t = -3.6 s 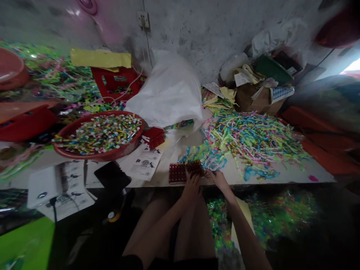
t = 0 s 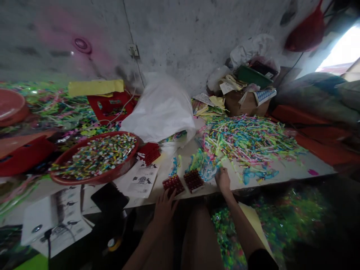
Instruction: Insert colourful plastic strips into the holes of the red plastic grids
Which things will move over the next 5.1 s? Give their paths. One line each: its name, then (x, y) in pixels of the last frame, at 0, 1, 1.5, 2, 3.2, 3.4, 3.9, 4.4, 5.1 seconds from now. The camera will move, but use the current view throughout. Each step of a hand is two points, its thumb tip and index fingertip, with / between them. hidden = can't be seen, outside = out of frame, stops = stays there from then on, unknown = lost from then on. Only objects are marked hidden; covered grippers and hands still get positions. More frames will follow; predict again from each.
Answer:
red plastic grid: (173, 185) (189, 184) stops
red plastic grid: (193, 181) (202, 176) stops
yellow-green plastic strip: hidden (242, 164) (177, 179) hidden (185, 167) (185, 168) (185, 165) stops
pink plastic strip: hidden (226, 184) (226, 184) (226, 184) (226, 184) (226, 184) (227, 186) (210, 197) (170, 169)
left hand: (175, 200)/(176, 189) (198, 197)/(198, 191) (187, 190)/(183, 190) unknown
right hand: (217, 173)/(218, 169) (248, 163)/(247, 164) (190, 199)/(187, 198) (197, 208)/(195, 199) (202, 220)/(200, 210) (210, 212)/(209, 204) (236, 194)/(233, 190) (212, 194)/(212, 195) (192, 204)/(190, 202)

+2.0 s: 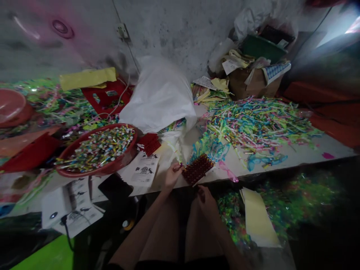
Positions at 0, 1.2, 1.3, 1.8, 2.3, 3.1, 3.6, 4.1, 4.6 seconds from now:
pink plastic strip: (228, 172) (228, 172) (228, 172) (229, 173) (211, 186) (171, 159) (179, 164) (183, 161) (182, 158)
right hand: (199, 195)/(197, 187) (204, 205)/(202, 196) (212, 198)/(211, 190) (239, 180)/(237, 177) (212, 183)/(212, 184) (193, 192)/(191, 189) (194, 196)/(190, 195) (195, 178)/(192, 174) (193, 165)/(191, 161)

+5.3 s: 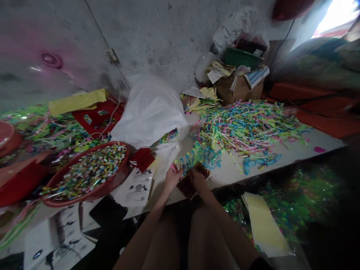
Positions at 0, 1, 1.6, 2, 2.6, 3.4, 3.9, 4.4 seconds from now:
pink plastic strip: (174, 168) (174, 168) (176, 177) (176, 177) (176, 177) (176, 177) (176, 177) (174, 173)
left hand: (183, 168)/(181, 171) (182, 170)/(182, 165) (181, 164)/(180, 155) (186, 166)/(183, 158) (183, 166)/(181, 161) (180, 169)/(180, 164) (178, 169)/(181, 162) (180, 171)/(166, 155)

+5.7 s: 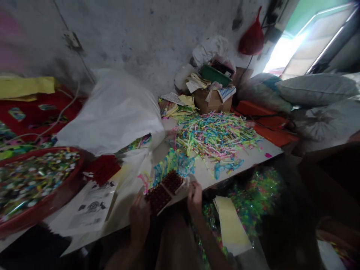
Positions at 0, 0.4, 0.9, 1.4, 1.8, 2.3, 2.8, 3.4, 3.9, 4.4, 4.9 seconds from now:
red plastic grid: (158, 199) (154, 193) (147, 198) (141, 204) (141, 204) (140, 204) (139, 205) (132, 214) stops
red plastic grid: (173, 182) (174, 180) (164, 180) (152, 183) (150, 186) (147, 187) (145, 189) (139, 195) stops
blue plastic strip: hidden hidden hidden (177, 183) (182, 180) (175, 183) (166, 186) (153, 176) (152, 173) (153, 169) (152, 167)
left hand: (150, 202)/(143, 192) (178, 193)/(181, 181) (169, 185)/(171, 177) (159, 185)/(158, 180) (161, 198)/(160, 188) (157, 200)/(158, 190) (155, 202)/(156, 192) (151, 210)/(153, 199) stops
right hand: (193, 188)/(191, 182) (226, 163)/(230, 161) (205, 167)/(208, 163) (181, 175)/(182, 169) (191, 177)/(187, 185) unknown

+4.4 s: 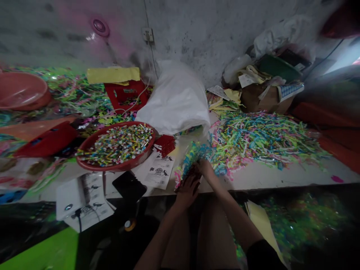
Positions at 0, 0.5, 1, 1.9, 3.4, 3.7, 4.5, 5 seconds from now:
pink plastic strip: hidden hidden hidden (239, 161) (209, 179) (209, 179) (215, 181) (208, 195)
left hand: (197, 189)/(199, 180) (197, 189)/(199, 180) (197, 188)/(199, 180) (198, 189)/(200, 180) (197, 180)/(197, 167) (195, 178)/(196, 166) (195, 176)/(195, 165) (198, 188)/(197, 177)
right hand: (194, 164)/(196, 167) (193, 155)/(192, 153) unknown

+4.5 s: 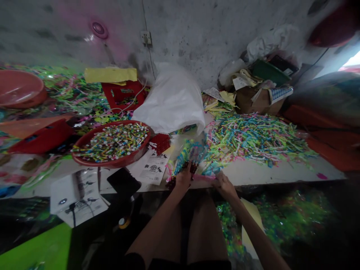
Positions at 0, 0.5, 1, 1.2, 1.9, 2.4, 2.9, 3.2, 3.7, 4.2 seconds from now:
pink plastic strip: (207, 178) (200, 191) (207, 169) (199, 160) (195, 152) stops
blue plastic strip: hidden hidden hidden hidden hidden hidden hidden (208, 174) (207, 187) (207, 168)
left hand: (188, 173)/(189, 162) (191, 184)/(191, 174) (193, 184)/(194, 173) (195, 184)/(195, 173) (193, 176)/(191, 165) (190, 175)/(192, 164) (191, 171)/(192, 164) (190, 171)/(192, 163) (192, 180)/(191, 171) (192, 177)/(192, 170)
right hand: (213, 182)/(215, 175) (214, 187)/(211, 184) (201, 167)/(199, 170) (196, 165)/(195, 167) (194, 161)/(195, 162) (200, 166)/(199, 167) (202, 167)/(201, 165) (210, 181)/(208, 173) (216, 187)/(211, 180) (206, 164)/(205, 166)

